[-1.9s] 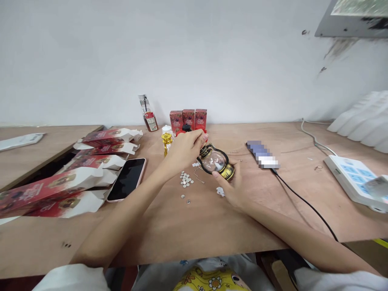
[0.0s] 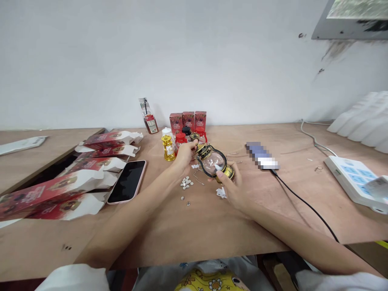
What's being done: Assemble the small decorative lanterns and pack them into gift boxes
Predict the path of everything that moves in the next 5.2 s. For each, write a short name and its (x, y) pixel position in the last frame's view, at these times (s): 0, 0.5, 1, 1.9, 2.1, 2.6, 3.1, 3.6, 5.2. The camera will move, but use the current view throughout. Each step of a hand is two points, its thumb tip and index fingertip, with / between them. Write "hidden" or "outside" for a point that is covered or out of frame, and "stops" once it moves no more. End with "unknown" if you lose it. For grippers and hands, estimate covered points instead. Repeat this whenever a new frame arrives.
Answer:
bronze lantern: (213, 161) (212, 161) (212, 164) (198, 170) (182, 183) (185, 166) (179, 174) (200, 175) (202, 169)
red gift box: (53, 191) (53, 191) (53, 191) (53, 191) (53, 191) (53, 191) (53, 191) (53, 191) (122, 167)
thin wire handle: (198, 179) (198, 179) (198, 179) hidden hidden (204, 172) (217, 149) (225, 153) hidden
left hand: (202, 138)/(193, 149) (200, 133)/(193, 146) (202, 143)/(193, 152) (193, 145)/(180, 152) (197, 148)/(188, 156) (187, 137)/(180, 146) (187, 137)/(183, 145) (209, 155)/(203, 158) (140, 174)/(119, 156)
right hand: (217, 172)/(221, 167) (218, 172)/(222, 168) (216, 175)/(224, 169) (202, 186)/(208, 176) (208, 173)/(204, 170) (204, 168)/(204, 168) (221, 147)/(222, 149) (228, 152)/(226, 151) (205, 201)/(198, 199)

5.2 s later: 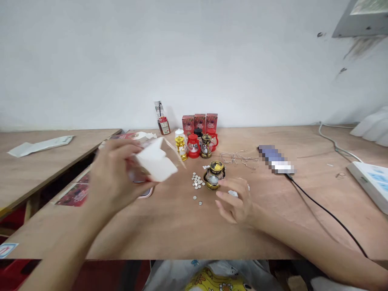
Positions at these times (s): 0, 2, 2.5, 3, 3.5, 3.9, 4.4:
red gift box: (145, 164) (203, 185) (195, 181) (195, 182) (195, 182) (197, 186) (198, 190)
left hand: (160, 171)/(144, 153) (194, 187)/(200, 183) (194, 185)/(201, 182) (201, 193)/(198, 173) (200, 191)/(198, 175) (197, 191)/(197, 181) (202, 201)/(204, 177)

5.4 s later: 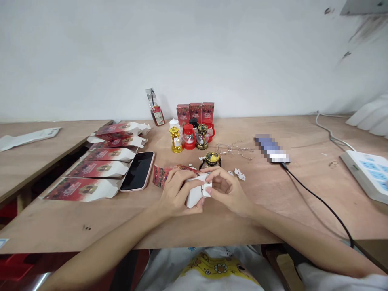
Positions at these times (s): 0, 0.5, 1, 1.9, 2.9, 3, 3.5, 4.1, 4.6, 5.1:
bronze lantern: (211, 162) (211, 162) (211, 162) (215, 157) (187, 99) (202, 112) (212, 142) (211, 143) (213, 148) (214, 153)
red gift box: (188, 184) (187, 183) (210, 168) (252, 142) (209, 168) (209, 171) (209, 177) stops
left hand: (201, 195)/(202, 183) (204, 202)/(201, 196) unknown
right hand: (206, 191)/(208, 185) (203, 200)/(204, 176) (234, 186)/(212, 162) (256, 146)/(264, 136) (211, 179)/(205, 169) (211, 179)/(205, 168) (212, 179)/(204, 168) (212, 178)/(207, 166) (212, 177)/(208, 167) (212, 179)/(206, 171)

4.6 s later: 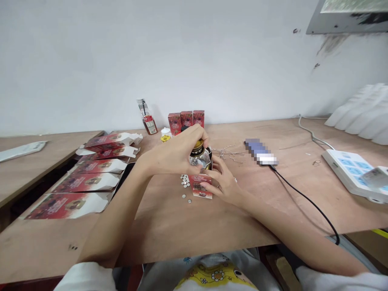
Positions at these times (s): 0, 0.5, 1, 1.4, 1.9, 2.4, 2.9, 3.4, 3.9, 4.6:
bronze lantern: (199, 156) (201, 160) (201, 160) (203, 160) (204, 163) (203, 165) (203, 166) hidden hidden hidden
left hand: (201, 165)/(205, 150) (205, 168)/(206, 155) (209, 169)/(206, 154) (205, 166)/(205, 156) (205, 167)/(204, 161) (199, 165)/(203, 158) (198, 165)/(202, 164) (204, 164)/(202, 160) (202, 166)/(206, 146) (213, 162)/(220, 153)
right hand: (204, 183)/(199, 173) (204, 185)/(197, 178) (207, 187)/(198, 179) (207, 185)/(198, 178) (206, 185)/(198, 179) (206, 185)/(199, 177) (206, 184)/(199, 176) (207, 184)/(200, 174) (204, 185)/(220, 151) (207, 184)/(203, 171)

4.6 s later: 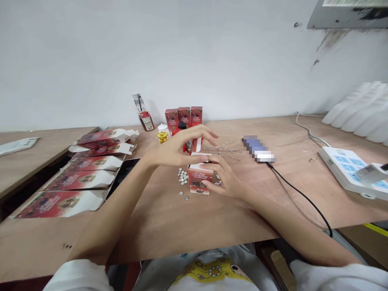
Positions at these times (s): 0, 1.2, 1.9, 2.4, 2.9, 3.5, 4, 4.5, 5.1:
red gift box: (200, 176) (198, 173) (200, 172) (204, 173) (229, 108) (208, 116) (207, 119) stops
bronze lantern: (190, 136) (190, 136) (190, 136) (190, 136) (190, 136) (190, 136) (186, 143) (204, 132) (208, 168)
left hand: (211, 159)/(217, 150) (209, 170)/(205, 165) (209, 180)/(214, 166) (215, 184)/(221, 160) (156, 114)/(161, 108) (98, 88)/(89, 56) (144, 123)/(151, 115) (187, 184)/(192, 188) (192, 193)/(196, 193)
right hand: (204, 181)/(200, 168) (200, 184)/(211, 158) (202, 182)/(212, 155) (210, 184)/(205, 144) (225, 114)/(236, 97) (206, 119)/(209, 110) (191, 142)/(181, 142) (210, 133)/(208, 129) (196, 181)/(201, 171)

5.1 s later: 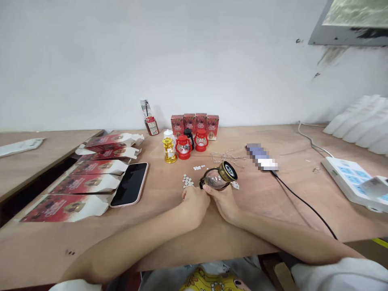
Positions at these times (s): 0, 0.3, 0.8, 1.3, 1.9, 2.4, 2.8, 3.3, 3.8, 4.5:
left hand: (198, 201)/(201, 201) (196, 199)/(199, 201) (196, 200)/(201, 198) (197, 202)/(201, 200) (197, 198)/(202, 198) (197, 204)/(201, 200) (196, 211)/(195, 205) (194, 210)/(193, 206) (194, 164)/(194, 168) (211, 168)/(210, 173)
right hand: (204, 188)/(208, 178) (204, 181)/(207, 173) (204, 182)/(207, 178) (203, 184)/(206, 177) (204, 184)/(204, 171) (204, 185)/(205, 175) (203, 184)/(205, 175) (203, 184)/(204, 176) (203, 185)/(206, 174) (202, 185)/(205, 171)

